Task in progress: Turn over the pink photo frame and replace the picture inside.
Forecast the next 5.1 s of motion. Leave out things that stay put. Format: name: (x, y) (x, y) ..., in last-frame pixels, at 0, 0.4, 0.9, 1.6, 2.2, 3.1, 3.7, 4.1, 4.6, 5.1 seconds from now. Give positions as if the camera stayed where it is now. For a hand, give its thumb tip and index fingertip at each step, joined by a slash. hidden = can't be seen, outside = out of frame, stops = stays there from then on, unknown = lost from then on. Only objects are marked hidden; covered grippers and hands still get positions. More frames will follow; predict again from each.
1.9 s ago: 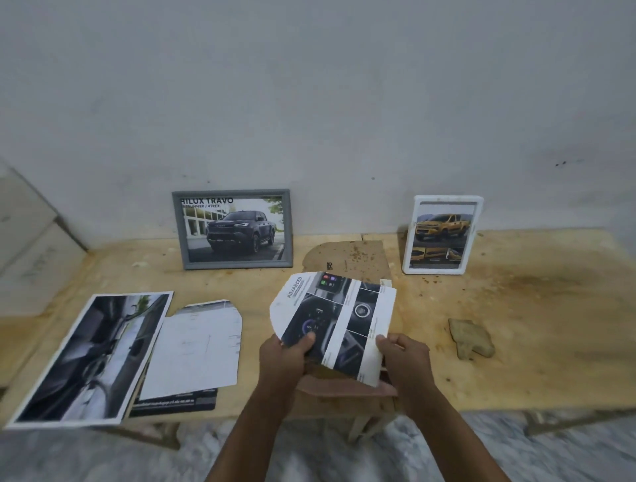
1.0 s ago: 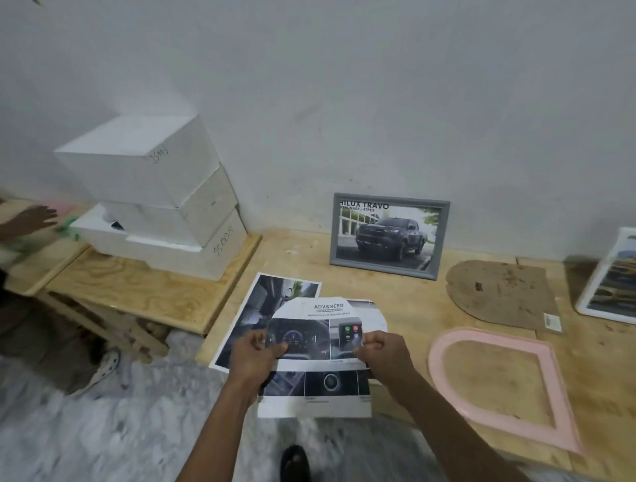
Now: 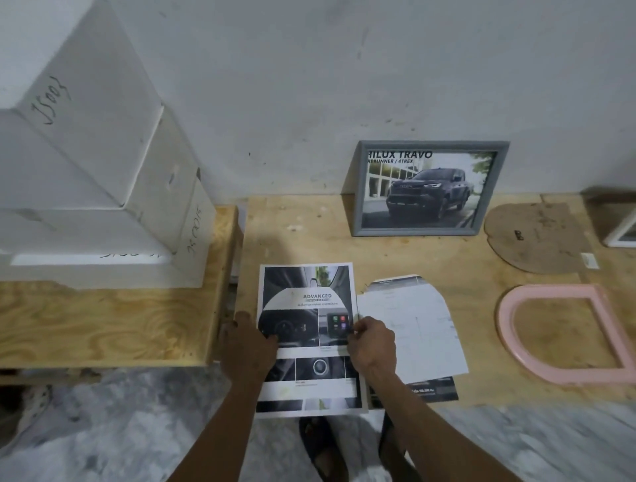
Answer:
arched dark pickup truck photo: (415, 331) (406, 332) (416, 335) (484, 350) (624, 332) (631, 300) (632, 267) (575, 332) (537, 336) (526, 333)
left hand: (277, 335)/(249, 323) (374, 336)/(361, 334) (395, 343)/(378, 329) (455, 289)/(436, 286) (592, 338)/(588, 323) (605, 287)/outside outside (591, 336)/(579, 341) (553, 340)/(523, 328) (550, 343)/(507, 316)
right hand: (356, 336)/(352, 331) (431, 330)/(451, 319) (444, 344)/(466, 337) (536, 333)/(539, 328) outside outside outside outside (625, 332)/outside (617, 330)/(617, 308)

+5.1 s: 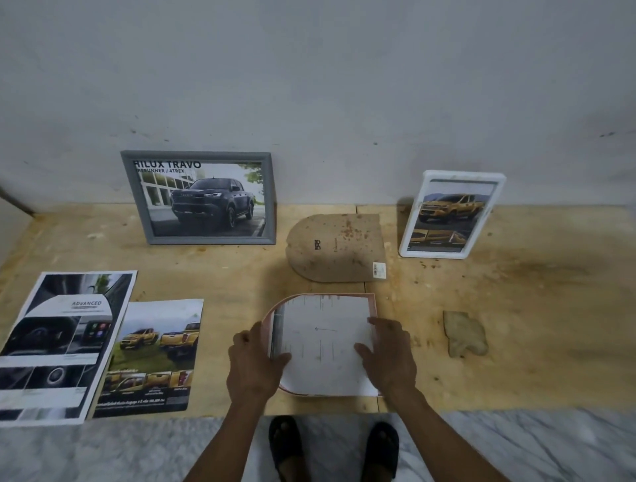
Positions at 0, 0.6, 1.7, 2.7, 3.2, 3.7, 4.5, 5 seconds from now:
arched dark pickup truck photo: (323, 344) (322, 345) (324, 362) (324, 362) (324, 362) (324, 362) hidden hidden
pink arched photo frame: (321, 344) (321, 344) (321, 344) (321, 344) (321, 344) (283, 359) (318, 351) (323, 349)
brown arched backing board: (336, 247) (336, 247) (336, 247) (333, 239) (341, 318) (354, 342) (329, 345) (321, 346)
left hand: (289, 352)/(259, 325) (295, 357)/(271, 326) (298, 284)/(273, 268) (295, 243)/(294, 235) (278, 312)/(275, 312) (277, 339)/(264, 328) (268, 332)/(264, 323) (271, 331)/(263, 322)
right hand: (357, 340)/(370, 318) (349, 349)/(359, 318) (368, 296)/(380, 281) (373, 248)/(388, 241) (372, 310)/(411, 288) (382, 334)/(418, 313) (356, 338)/(388, 322) (351, 340)/(382, 327)

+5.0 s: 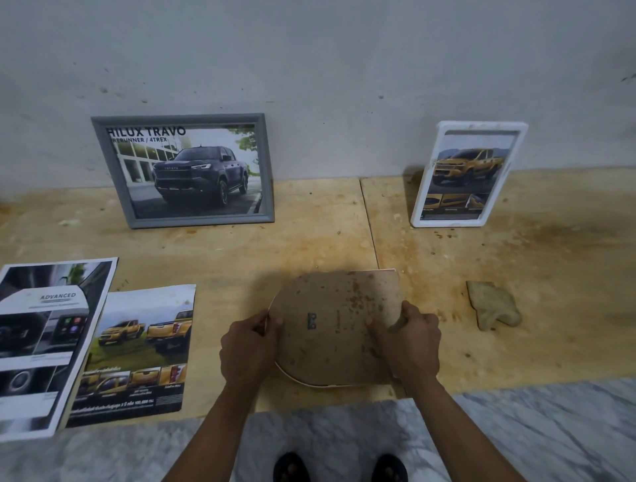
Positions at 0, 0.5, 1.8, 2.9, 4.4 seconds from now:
left hand: (277, 313)/(267, 305) (334, 346)/(295, 293) (351, 346)/(316, 289) (346, 358)/(319, 296) (319, 351)/(273, 309)
right hand: (369, 318)/(403, 302) (360, 331)/(404, 299) (374, 323)/(403, 289) (375, 359)/(386, 305) (340, 329)/(359, 278)

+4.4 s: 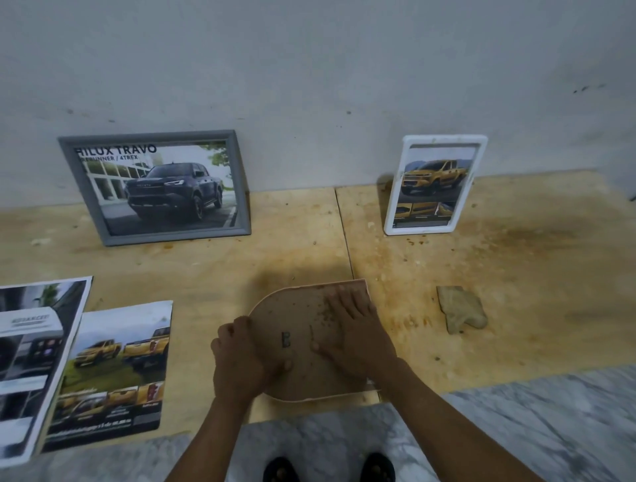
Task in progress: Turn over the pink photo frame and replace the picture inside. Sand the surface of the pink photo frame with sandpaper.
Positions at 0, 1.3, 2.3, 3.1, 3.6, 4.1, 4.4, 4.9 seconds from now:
pink arched photo frame: (310, 341) (300, 294) (324, 323) stops
brown arched backing board: (310, 341) (297, 300) hidden hidden hidden hidden hidden hidden
worn piece of sandpaper: (461, 308) (461, 308) (461, 308) (461, 308) (461, 308) (454, 299) (452, 298) (289, 273)
left hand: (294, 362)/(250, 323) (225, 231)/(240, 264) (308, 349)/(266, 325) (307, 349)/(267, 309) (294, 325)/(273, 298) stops
right hand: (314, 340)/(333, 288) (343, 331)/(335, 307) (350, 337)/(368, 303) (351, 335)/(369, 306) (398, 315)/(413, 295) (443, 314)/(452, 301) (447, 308)/(446, 302) (290, 287)/(286, 277)

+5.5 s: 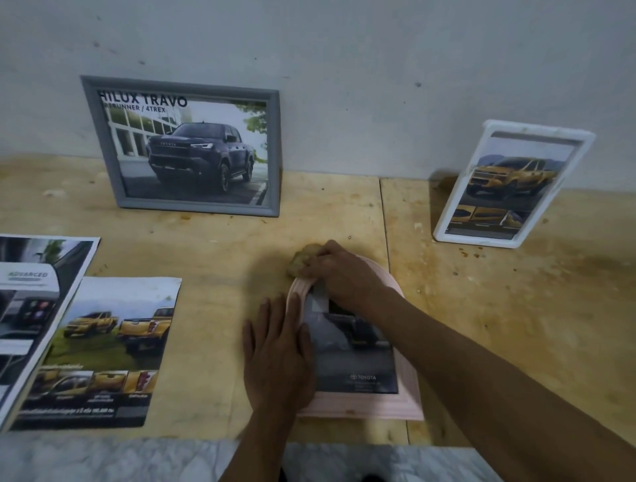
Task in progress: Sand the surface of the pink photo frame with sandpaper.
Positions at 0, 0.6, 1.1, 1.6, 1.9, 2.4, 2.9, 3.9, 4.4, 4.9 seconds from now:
worn piece of sandpaper: (306, 259) (336, 252) (357, 263) (382, 287) (391, 325) (397, 383) (401, 406) (342, 401) (334, 398) (285, 379)
left hand: (302, 326)/(293, 295) (303, 326)/(292, 295) (305, 324)/(292, 295) (305, 326)/(293, 295) (305, 325)/(292, 296) (305, 327)/(293, 298) (303, 326)/(293, 297) (307, 316)/(296, 304) (318, 280)/(329, 255) (320, 279)/(331, 255)
right hand: (318, 274)/(299, 274) (358, 272)/(337, 262) (361, 278)/(366, 276) (378, 296)/(381, 286) (380, 336)/(386, 330) (394, 405)/(402, 408) (408, 408)/(404, 418) (339, 441)/(327, 403) (337, 421)/(323, 399) (288, 396)/(271, 380)

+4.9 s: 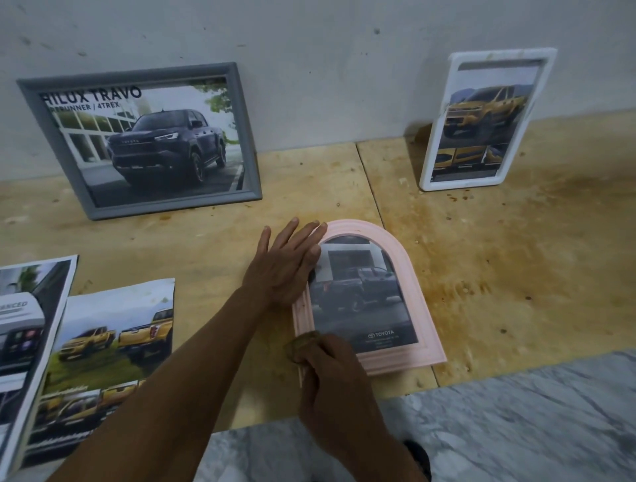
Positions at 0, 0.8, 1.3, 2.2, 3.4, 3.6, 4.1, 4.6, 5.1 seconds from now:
worn piece of sandpaper: (303, 348) (305, 267) (315, 305) (286, 274) (319, 255) (318, 266) (358, 268) (371, 288) (334, 329)
left hand: (317, 247)/(323, 224) (308, 249)/(319, 222) (296, 236)/(296, 212) (325, 351)/(285, 304) (301, 309)/(289, 271) stops
right hand: (311, 366)/(290, 353) (301, 285)/(296, 284) (331, 316)/(312, 307) (316, 286)/(282, 282) (323, 280)/(311, 268) (327, 295)/(311, 281) (359, 298)/(348, 283) (386, 316)/(366, 297) (356, 347)/(329, 332)

